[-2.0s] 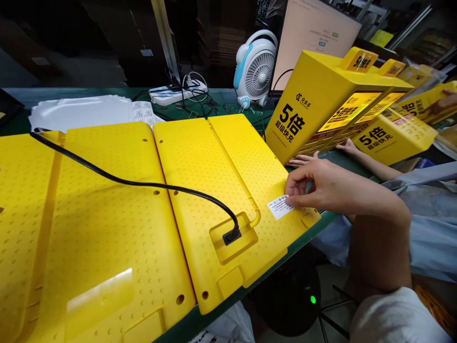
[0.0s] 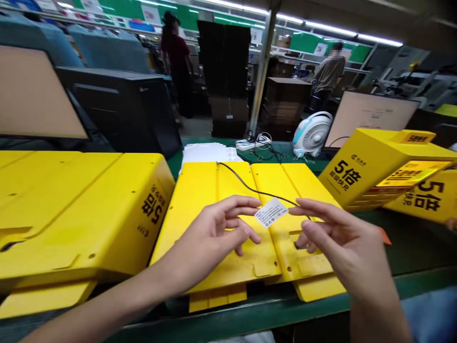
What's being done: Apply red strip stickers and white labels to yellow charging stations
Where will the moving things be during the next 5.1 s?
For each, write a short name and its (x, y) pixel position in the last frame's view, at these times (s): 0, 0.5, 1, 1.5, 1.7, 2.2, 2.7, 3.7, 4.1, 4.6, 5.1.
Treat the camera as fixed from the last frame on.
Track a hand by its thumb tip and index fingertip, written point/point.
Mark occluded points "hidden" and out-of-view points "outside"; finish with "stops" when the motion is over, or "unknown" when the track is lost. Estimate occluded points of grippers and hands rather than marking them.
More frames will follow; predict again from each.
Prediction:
small white printed label: (271, 212) (204, 273) (174, 253) (193, 248) (201, 243) (240, 241) (243, 248) stops
left hand: (255, 223)/(263, 207) (182, 267)/(182, 226) (153, 265)/(148, 269) (177, 252)/(170, 254) (187, 247)/(183, 250) (174, 248)/(168, 221) (173, 250)/(177, 230) stops
right hand: (305, 219)/(302, 202) (214, 272)/(209, 277) (183, 276)/(199, 232) (202, 258)/(207, 252) (203, 251)/(213, 239) (238, 239)/(248, 241) (242, 247)/(250, 246) (243, 247)/(251, 248) (242, 248)/(251, 249) stops

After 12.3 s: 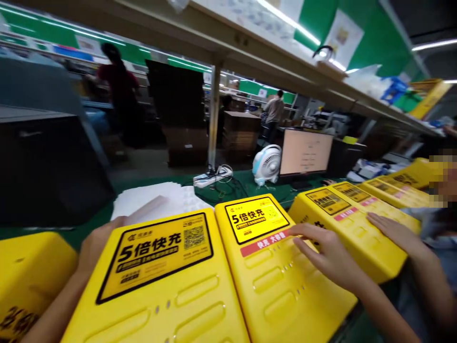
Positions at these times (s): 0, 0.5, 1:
white backing sheet with red strip sticker: hidden (146, 198) outside
right hand: (295, 238)/(286, 235) (247, 280)/(245, 231) outside/(223, 325)

